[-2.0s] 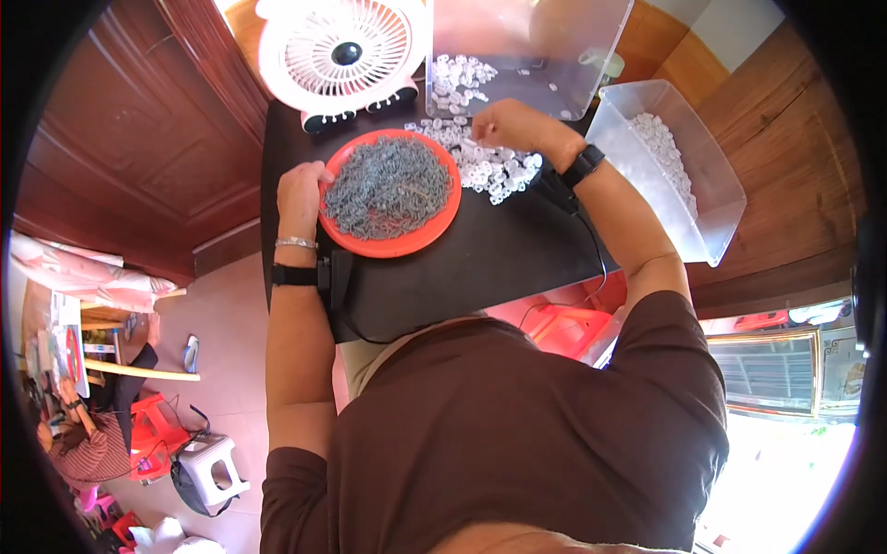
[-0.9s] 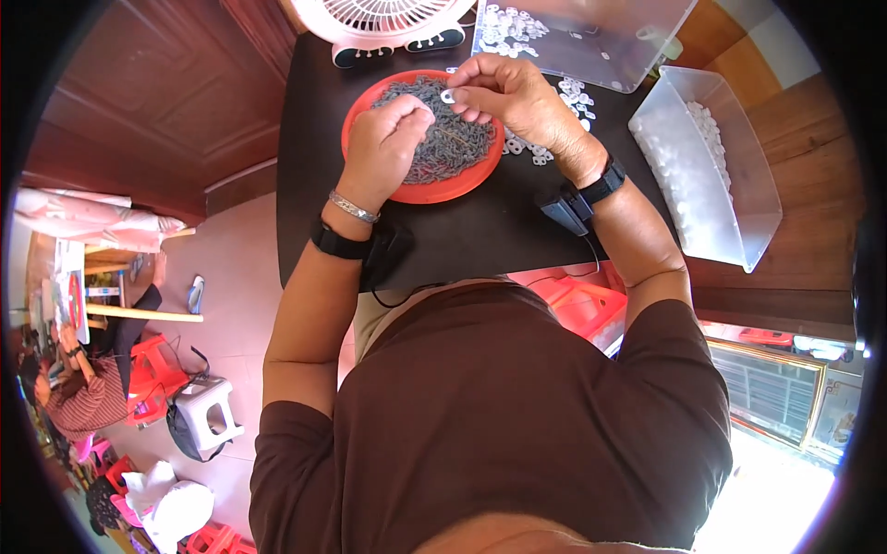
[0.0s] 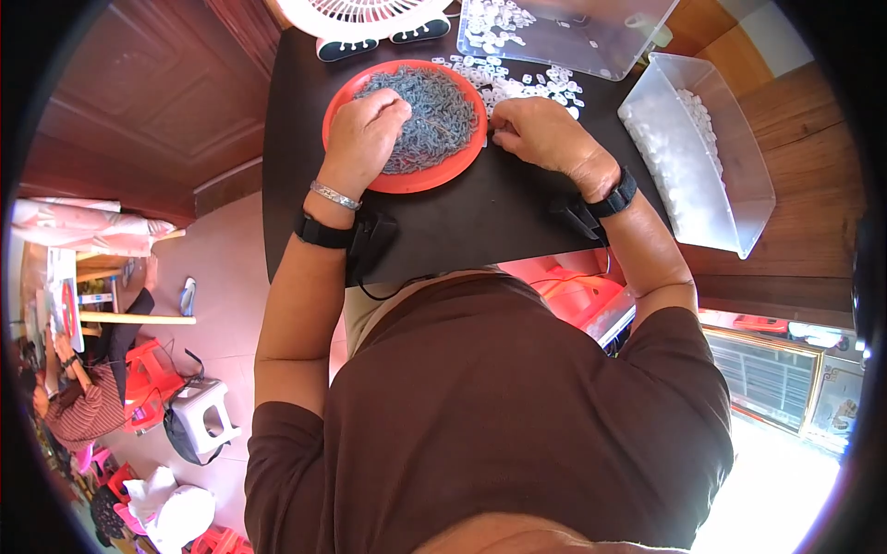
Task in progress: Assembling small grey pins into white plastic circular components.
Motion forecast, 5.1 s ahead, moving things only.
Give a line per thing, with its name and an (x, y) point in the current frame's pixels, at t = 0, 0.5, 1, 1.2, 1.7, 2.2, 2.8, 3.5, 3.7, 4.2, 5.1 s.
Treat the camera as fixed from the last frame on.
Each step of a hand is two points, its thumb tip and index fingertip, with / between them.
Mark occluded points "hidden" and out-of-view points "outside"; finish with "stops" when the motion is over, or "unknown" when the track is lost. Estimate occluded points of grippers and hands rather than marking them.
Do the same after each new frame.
white slotted plastic piece: hidden hidden (478, 101) (414, 117) (399, 99) (396, 105) (398, 103) (410, 105) stops
left hand: (404, 104)/(407, 118) (404, 106)/(407, 119) (408, 108)/(414, 123) (405, 97)/(422, 116) (390, 91)/(401, 105) (396, 101)/(399, 119) (392, 98)/(396, 116) (408, 103)/(410, 119) stops
right hand: (501, 136)/(501, 127) (489, 139)/(493, 128) (486, 99)/(483, 96) (424, 114)/(416, 107) (401, 113)/(407, 90) (431, 122)/(421, 107) (422, 107)/(431, 106) (420, 93)/(414, 103) (423, 88)/(418, 100) (416, 96)/(417, 108) (420, 88)/(418, 103)

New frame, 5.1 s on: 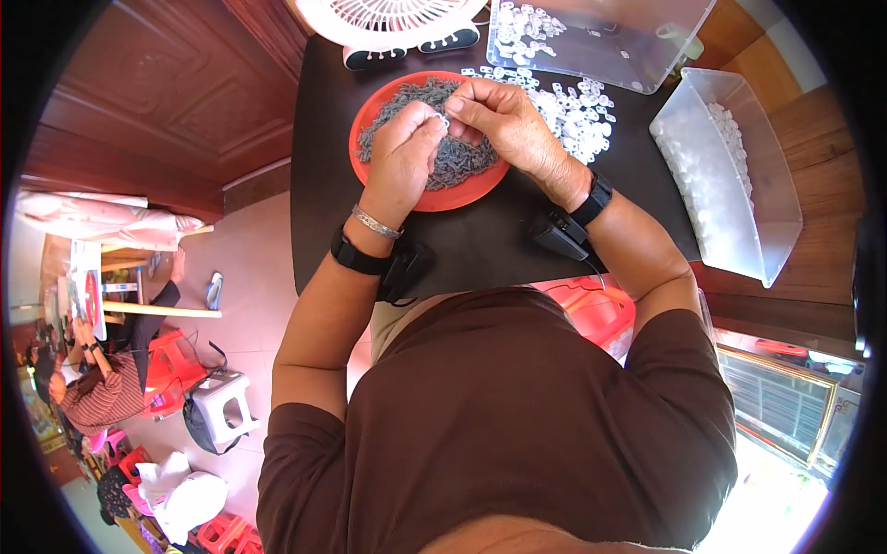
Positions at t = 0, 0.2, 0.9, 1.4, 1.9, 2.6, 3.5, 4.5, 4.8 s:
white round plastic cap: hidden hidden hidden hidden (496, 77) (449, 105) (439, 111) (450, 107) (451, 108)
right hand: (450, 103)/(449, 118) (448, 105)/(448, 122) (445, 117)/(454, 134) (538, 88)/(549, 84) (505, 72)/(497, 69) (461, 99)/(452, 95) (451, 110)/(440, 104) (460, 105)/(445, 98) (464, 111)/(445, 99)

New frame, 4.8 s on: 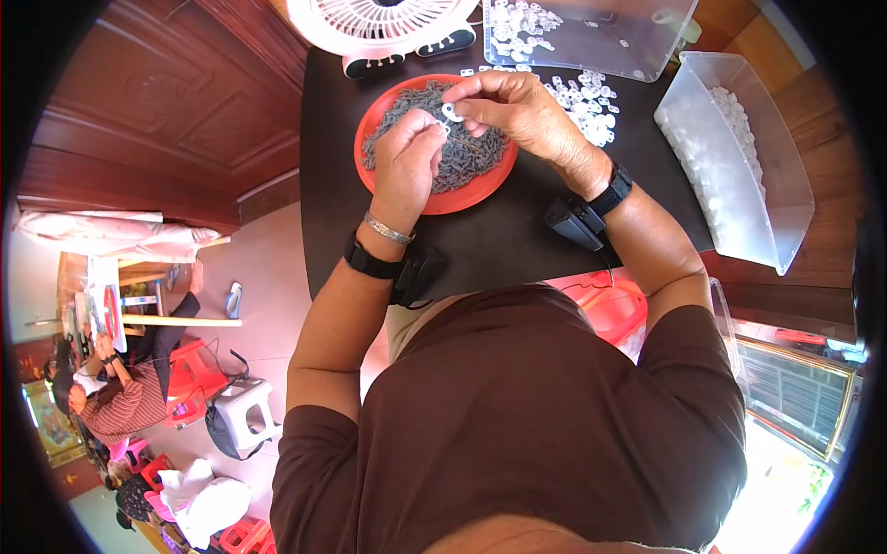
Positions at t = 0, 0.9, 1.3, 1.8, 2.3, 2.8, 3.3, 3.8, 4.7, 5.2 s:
white round plastic cap: (452, 111) (448, 115) (442, 118) (440, 129) (445, 125) (446, 129) (443, 124) (444, 130) (446, 108) hidden
left hand: (438, 127)/(441, 143) (441, 129)/(442, 143) (438, 127)/(444, 141) (435, 120)/(446, 137) (429, 122)/(447, 127) (431, 126)/(448, 137) (426, 124)/(442, 138) (426, 124)/(439, 136) (417, 119)/(431, 137) (429, 121)/(435, 139)
right hand: (465, 113)/(446, 102) (460, 119)/(442, 108) (454, 116)/(438, 111) (449, 126)/(433, 114) (446, 142)/(434, 113) (446, 149)/(438, 125) (444, 147)/(437, 121) (445, 149)/(438, 123) (446, 128)/(444, 98) (701, 12)/outside

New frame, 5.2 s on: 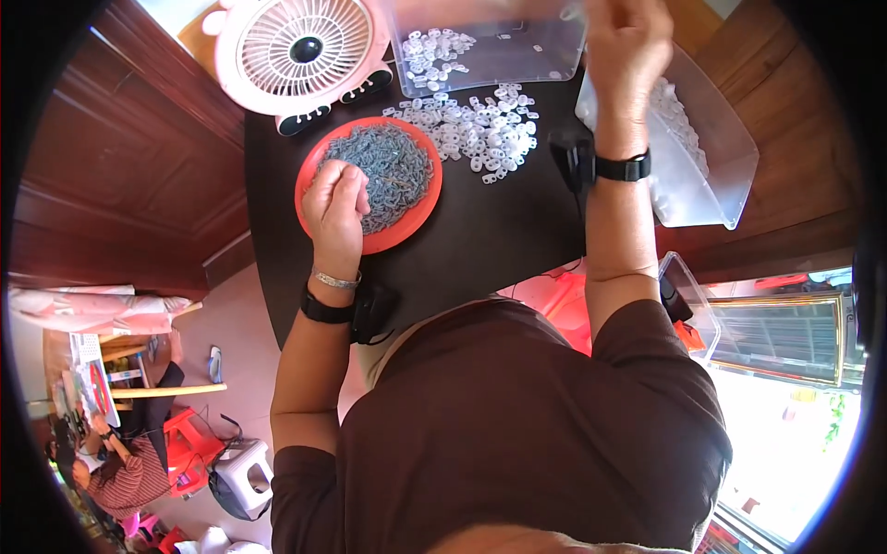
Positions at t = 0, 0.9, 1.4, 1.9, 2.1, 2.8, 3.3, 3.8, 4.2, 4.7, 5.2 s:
white slotted plastic piece: hidden hidden hidden hidden hidden (372, 168) (344, 166) (352, 166) (353, 169) (369, 171) (367, 171)
left hand: (353, 168)/(362, 184) (360, 168)/(369, 184) (361, 169)/(370, 185) (362, 170)/(370, 185) (358, 167)/(372, 183) (370, 171)/(383, 180) (339, 166)/(349, 177) (346, 164)/(357, 175) (348, 165)/(353, 185) (366, 168)/(373, 183) (361, 171)/(370, 183)
right hand: outside (474, 139)/(473, 130) (460, 120)/(462, 113) (458, 130)/(458, 125) (438, 118)/(439, 114) (386, 172)/(374, 163) (398, 203)/(392, 194) (395, 202)/(391, 195) (387, 186)/(394, 180) (384, 178)/(387, 172) (383, 168)/(380, 169)

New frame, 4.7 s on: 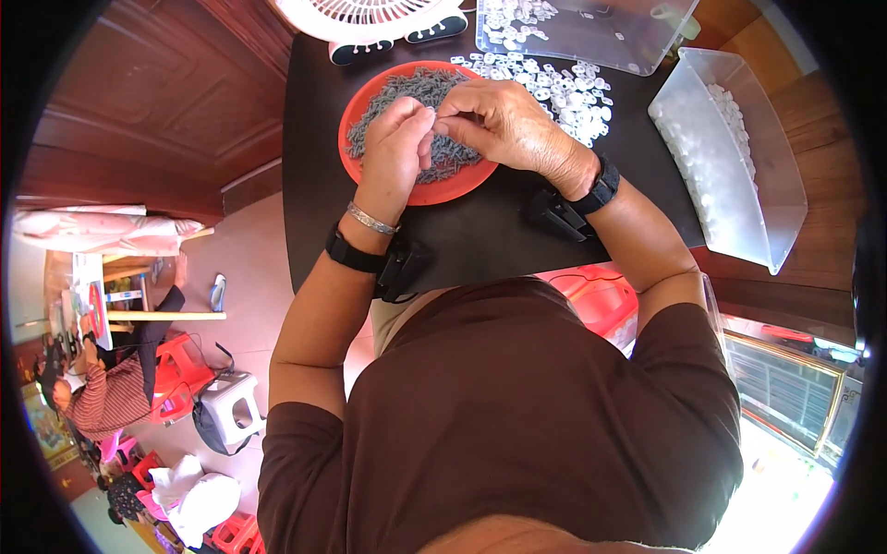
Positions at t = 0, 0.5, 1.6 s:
right hand: (447, 126)/(451, 121) (448, 115)/(442, 116) (444, 108)/(450, 122)

